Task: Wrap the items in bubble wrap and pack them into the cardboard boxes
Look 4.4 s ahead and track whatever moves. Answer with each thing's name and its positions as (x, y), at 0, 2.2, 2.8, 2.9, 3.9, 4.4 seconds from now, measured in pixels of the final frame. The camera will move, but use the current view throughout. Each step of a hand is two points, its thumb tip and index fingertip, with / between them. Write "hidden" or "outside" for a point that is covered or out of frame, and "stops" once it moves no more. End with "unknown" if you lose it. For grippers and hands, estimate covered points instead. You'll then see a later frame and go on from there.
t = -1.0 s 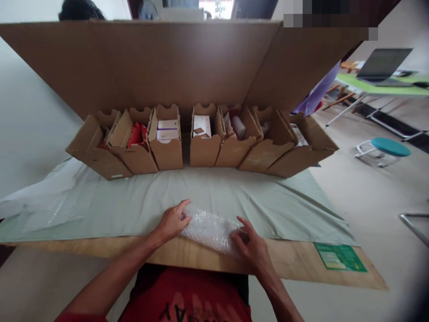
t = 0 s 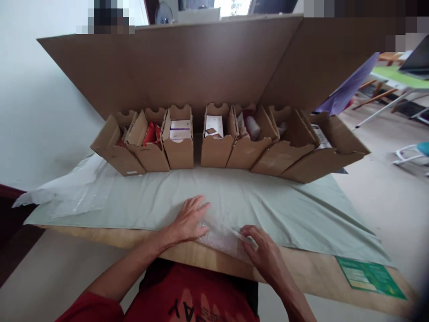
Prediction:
bubble wrap sheet: (219, 235) (214, 205) (201, 203) (201, 203) (207, 199) (206, 222)
cardboard box with white and purple packs: (180, 140) (180, 140) (256, 174) stops
left hand: (206, 229)/(211, 205) (206, 192)/(209, 193) (193, 193)/(196, 193) (193, 192)/(196, 192) (207, 196)/(206, 193) (189, 209)/(188, 204)
right hand: (244, 238)/(241, 238) (339, 168)/(327, 149) (223, 161)/(221, 158) (223, 160)/(221, 156) (301, 203)/(332, 186) (227, 229)/(228, 232)

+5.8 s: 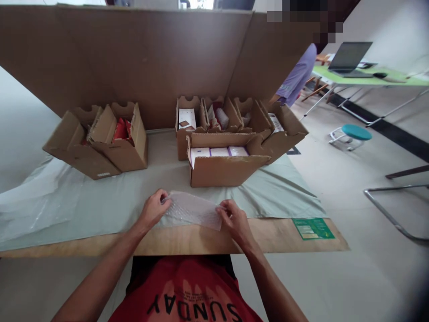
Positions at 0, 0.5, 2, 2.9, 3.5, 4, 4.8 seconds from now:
bubble wrap sheet: (193, 210) (199, 202) (221, 149) (223, 152) (162, 125) stops
cardboard box with white and purple packs: (223, 162) (223, 162) (223, 162) (223, 162) (226, 164) (183, 178) (146, 180)
left hand: (169, 200)/(168, 199) (172, 197)/(164, 176) (202, 153)/(200, 155) (202, 152)/(203, 151) (208, 173)/(195, 153) (159, 191)/(154, 175) unknown
right hand: (218, 208)/(219, 210) (233, 199)/(234, 189) (249, 151)/(250, 155) (257, 149)/(253, 153) (250, 168)/(250, 156) (211, 184)/(215, 171) (170, 162)/(171, 144)

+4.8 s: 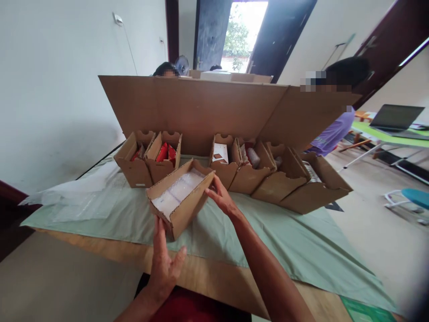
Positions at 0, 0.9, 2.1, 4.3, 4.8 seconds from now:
cardboard box with white and purple packs: (181, 200) (198, 166) (197, 161) stops
cardboard box with red packets: (164, 157) (164, 157) (162, 161) (248, 196) (248, 196)
bubble wrap sheet: hidden hidden hidden (81, 190) (124, 223)
right hand: (205, 189)/(205, 172) (208, 209)/(206, 201) (165, 168)/(166, 169) unknown

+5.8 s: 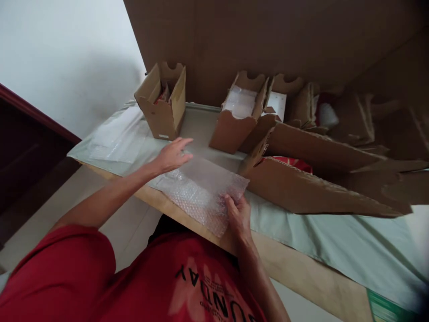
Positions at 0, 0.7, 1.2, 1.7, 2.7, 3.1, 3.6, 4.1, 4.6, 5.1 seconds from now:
bubble wrap sheet: (200, 188) (208, 195) (207, 195) (207, 195) (206, 194) (203, 194) (197, 191) (204, 194) (220, 197) (208, 191)
left hand: (189, 157)/(192, 145) (174, 180)/(175, 175) (180, 182)/(179, 172) (179, 182)/(180, 177) (179, 181)/(179, 179) (179, 181)/(179, 178) (177, 181)/(178, 178) (183, 214)/(193, 200) (187, 200)/(192, 204) (181, 184)/(183, 179)
right hand: (225, 193)/(224, 191) (244, 199)/(245, 193) (251, 189)/(248, 182) (296, 203)/(292, 202) (222, 162)/(233, 143) (231, 155)/(231, 140) (215, 188)/(211, 181) (228, 226)/(222, 219) (240, 234)/(242, 211) (244, 207)/(241, 207)

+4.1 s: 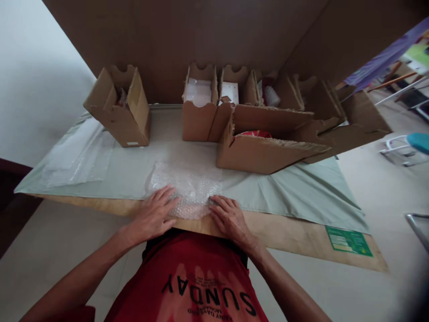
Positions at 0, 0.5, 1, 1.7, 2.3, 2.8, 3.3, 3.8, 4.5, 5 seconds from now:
bubble wrap sheet: (186, 191) (200, 189) (189, 186) (191, 187) (191, 189) (175, 184) (175, 182) (179, 178) (177, 175) (176, 177)
left hand: (170, 215)/(177, 199) (170, 200)/(176, 203) (161, 186)/(163, 181) (177, 191)/(182, 175) (160, 181)/(164, 172) (154, 194)/(155, 193) (166, 200)/(156, 187) (167, 207)/(163, 180) (170, 189)/(166, 173) (171, 199)/(180, 184)
right hand: (214, 213)/(208, 208) (224, 217)/(222, 196) (223, 192)/(222, 192) (213, 191)/(210, 182) (221, 185)/(219, 177) (201, 160)/(199, 163) (193, 209)/(181, 192) (189, 198)/(182, 197) (187, 201)/(180, 188) (186, 194)/(181, 187)

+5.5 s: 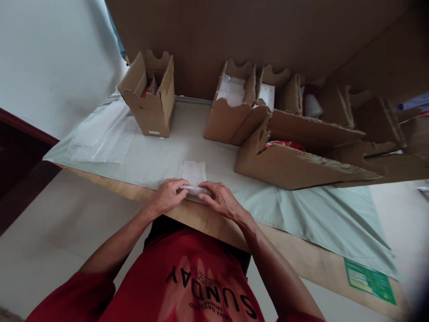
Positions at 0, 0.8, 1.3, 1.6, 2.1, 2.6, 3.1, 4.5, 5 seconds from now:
cardboard box with red packets: (295, 155) (295, 155) (295, 155) (295, 155) (306, 157) (304, 157) (290, 163) (194, 160) (180, 149)
bubble wrap sheet: (194, 182) (189, 176) (208, 197) (285, 196) (336, 158) (331, 161) (327, 165) stops
left hand: (185, 190)/(192, 187) (178, 183)/(177, 175) (206, 195)/(201, 187) (243, 192)/(248, 172) (290, 165)/(308, 165) (289, 165)/(312, 161) (271, 168)/(260, 138) (179, 184)/(175, 177) (178, 190)/(155, 169)
right hand: (200, 193)/(196, 188) (200, 182)/(194, 176) (220, 202)/(219, 193) (312, 202)/(306, 201) (351, 152)/(347, 156) (316, 161)/(310, 162) (353, 188)/(348, 175) (229, 169)/(227, 162) (207, 133)/(212, 117)

